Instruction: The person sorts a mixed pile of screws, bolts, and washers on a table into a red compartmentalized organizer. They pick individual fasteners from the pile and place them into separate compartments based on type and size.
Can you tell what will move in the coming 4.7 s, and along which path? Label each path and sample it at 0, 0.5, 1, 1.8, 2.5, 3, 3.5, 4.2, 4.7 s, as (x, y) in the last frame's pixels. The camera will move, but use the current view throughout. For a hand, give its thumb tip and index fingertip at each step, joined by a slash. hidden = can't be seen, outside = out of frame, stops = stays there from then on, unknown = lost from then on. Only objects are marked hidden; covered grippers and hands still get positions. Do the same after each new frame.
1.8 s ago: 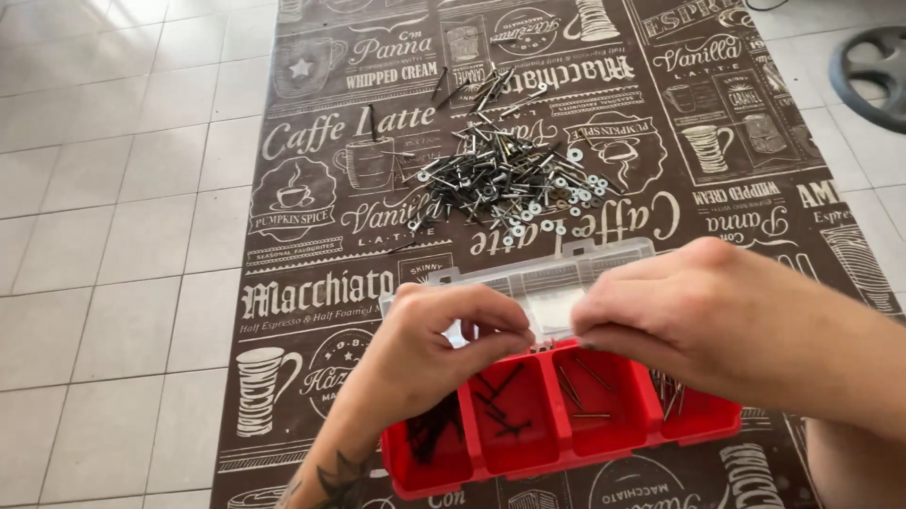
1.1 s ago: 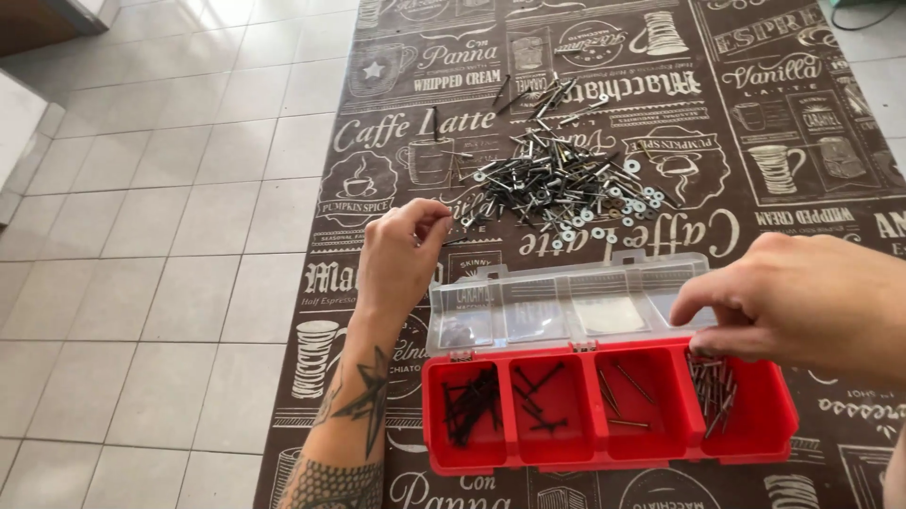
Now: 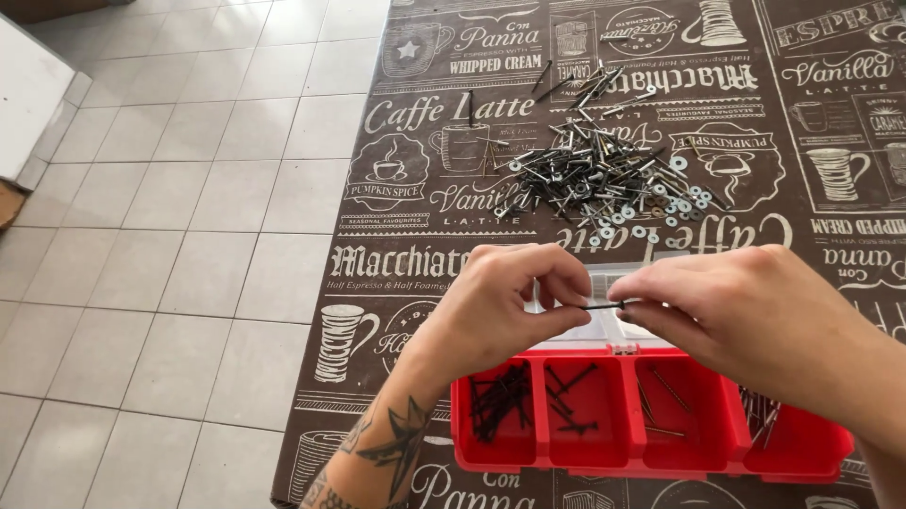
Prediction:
black screw: (604, 305) (587, 314) (604, 394) (587, 409) stops
long black screw: hidden hidden hidden hidden (597, 260) (611, 274) (602, 296) hidden hidden
left hand: (584, 318)/(583, 297) (582, 317)/(586, 309) (521, 229)/(509, 247) (490, 206)/(487, 203) (580, 271)/(571, 263) (595, 294)/(590, 277) (591, 293)/(602, 285) (535, 262)/(534, 269) (491, 224)/(496, 211)
right hand: (635, 318)/(623, 298) (614, 337)/(613, 306) (626, 387)/(662, 386) (672, 336)/(662, 293) (642, 277)/(628, 239) (643, 280)/(633, 260) (630, 316)/(617, 294) (555, 402)/(525, 386) (711, 298)/(705, 260)

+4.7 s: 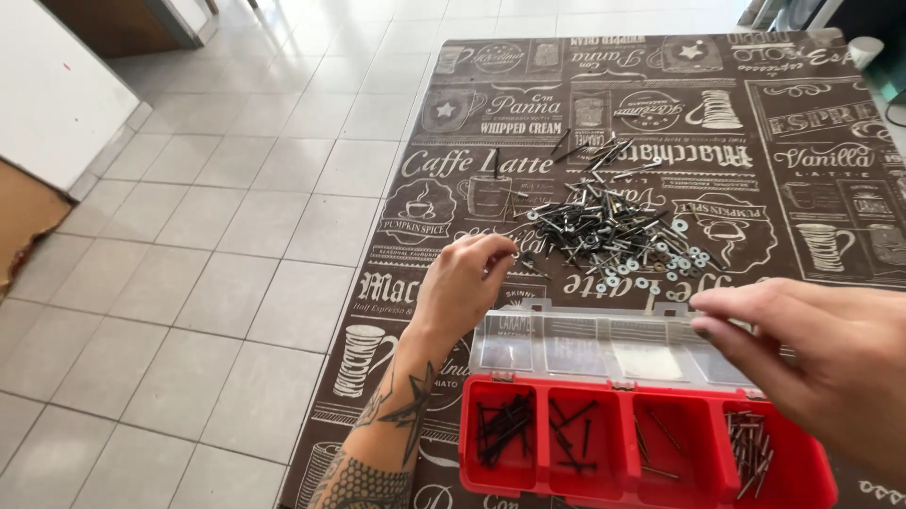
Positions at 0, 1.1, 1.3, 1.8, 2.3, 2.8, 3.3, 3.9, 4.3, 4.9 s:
black screw: hidden hidden hidden (610, 226) (601, 304) (593, 371) (586, 428) (586, 428) (586, 428) hidden
left hand: (511, 262)/(516, 251) (544, 234)/(543, 230) (542, 221)/(541, 217) (637, 239)/(648, 220) (728, 335)/(718, 328) (592, 388)/(595, 396) (578, 236)/(578, 239) (535, 238)/(533, 230) (604, 244)/(601, 250) (710, 306)/(719, 296)
right hand: (699, 331)/(694, 300) outside (863, 384)/(863, 361) (767, 300)/(761, 250) (689, 351)/(700, 325) (689, 359)/(688, 316) (756, 324)/(746, 282) (710, 341)/(702, 293) (681, 316)/(679, 264) (645, 324)/(677, 327)

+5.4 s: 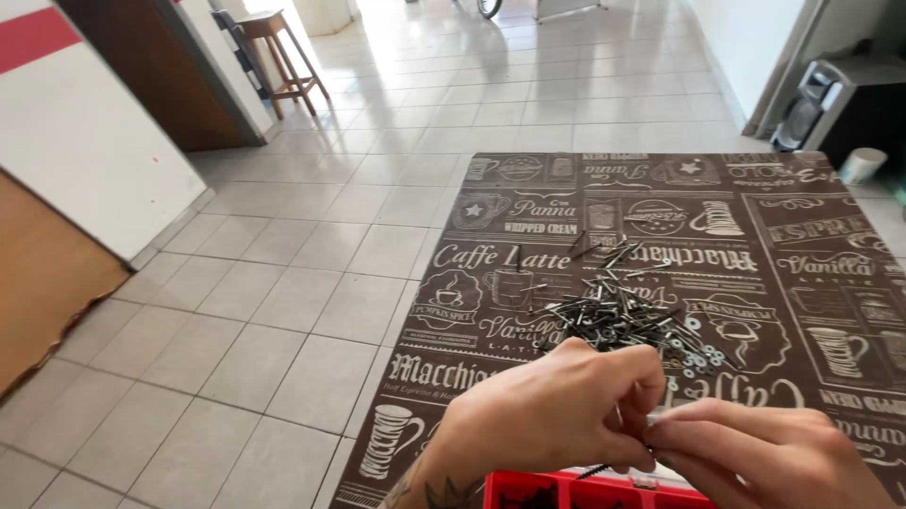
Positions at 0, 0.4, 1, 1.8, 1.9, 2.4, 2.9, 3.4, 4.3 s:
black pointed screw: (600, 468) (647, 447) (584, 497) hidden hidden hidden hidden hidden hidden
short black screw: hidden hidden hidden hidden hidden hidden (651, 347) (694, 387) hidden
left hand: (644, 462)/(635, 415) (636, 445)/(626, 407) (624, 477)/(648, 414) (583, 332)/(575, 325) (556, 300)/(558, 309) (552, 348)/(551, 335) (638, 342)/(648, 337) (680, 392)/(688, 387) (527, 311)/(536, 325)
right hand: (662, 457)/(657, 434) (651, 458)/(650, 434) (677, 497)/(658, 448) (615, 463)/(607, 437) (641, 447)/(632, 416) (661, 431)/(659, 411) (684, 393)/(683, 352) (707, 403)/(701, 377) outside

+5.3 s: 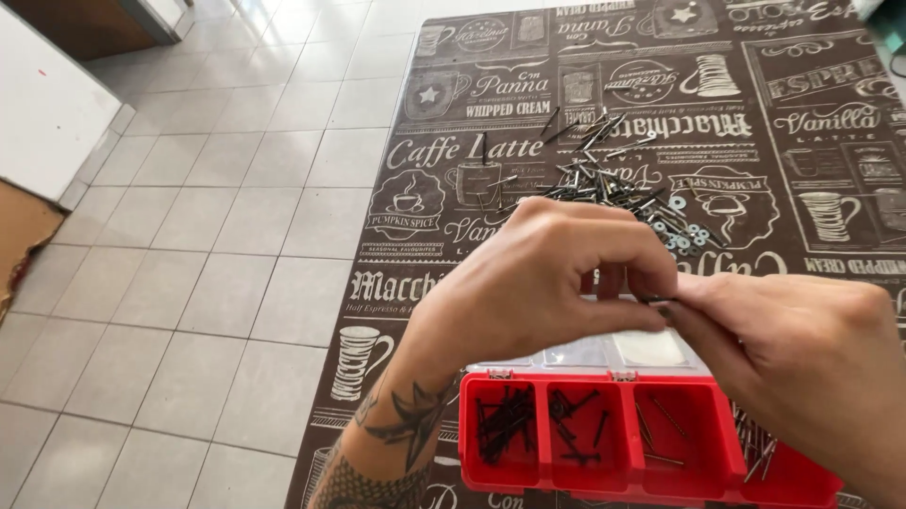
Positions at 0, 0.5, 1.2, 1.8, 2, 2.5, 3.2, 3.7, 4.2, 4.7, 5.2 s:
small dark screw: (657, 301) (609, 345) hidden hidden hidden hidden hidden hidden hidden hidden hidden
thick silver screw: hidden hidden hidden hidden hidden hidden (679, 273) (713, 261) (708, 275) (749, 352) (774, 400)
left hand: (667, 322)/(664, 303) (624, 339)/(637, 333) (606, 322)/(579, 308) (598, 310)/(576, 272) (595, 309)/(581, 265) (600, 312)/(577, 267) (661, 284)/(635, 291) (717, 285)/(717, 265) (706, 289)/(683, 273) (636, 256)/(626, 239) (522, 209)/(517, 207)
right hand: (668, 309)/(670, 296) (680, 304)/(701, 310) (653, 255)/(638, 209) (654, 266)/(635, 257) (671, 265)/(621, 237) (656, 257)/(647, 256) (713, 268)/(709, 266) (697, 285)/(664, 307) (715, 294)/(713, 257) (788, 362)/(779, 356) (785, 383)/(785, 391)

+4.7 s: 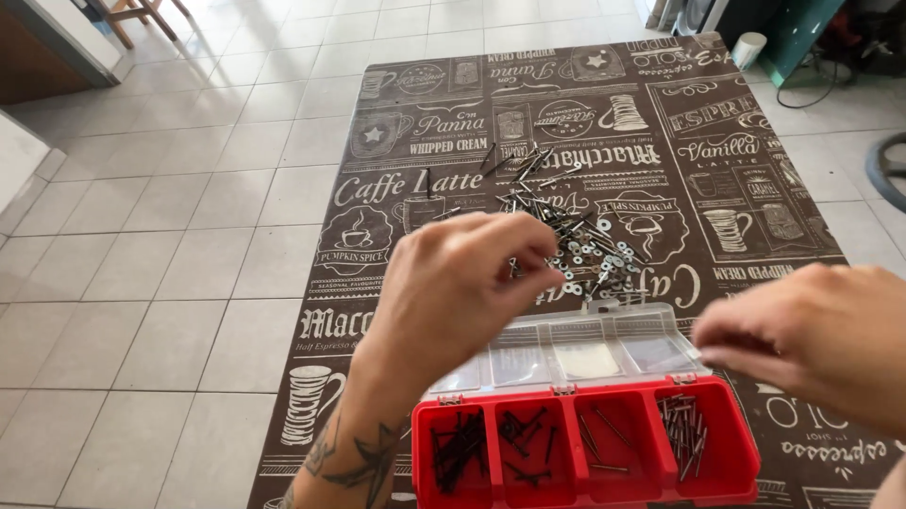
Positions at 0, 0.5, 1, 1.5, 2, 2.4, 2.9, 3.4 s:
thick silver screw: (666, 352) (700, 396) hidden hidden hidden hidden hidden hidden
silver bolt: hidden hidden hidden hidden (607, 280) (620, 302) (609, 309) (591, 320)
left hand: (558, 272)/(548, 257) (467, 236)/(462, 234) (451, 253)/(482, 234) (515, 239)/(514, 238) (600, 298)/(599, 279) (605, 294)/(615, 295) (598, 316)/(585, 312) (576, 326)/(554, 326)
right hand: (703, 358)/(696, 354) (706, 379)/(708, 387) (676, 356)/(660, 322) (642, 317)/(627, 277) (634, 298)/(629, 273) (622, 319)/(633, 295) (625, 314)/(625, 301) (612, 330)/(617, 315)

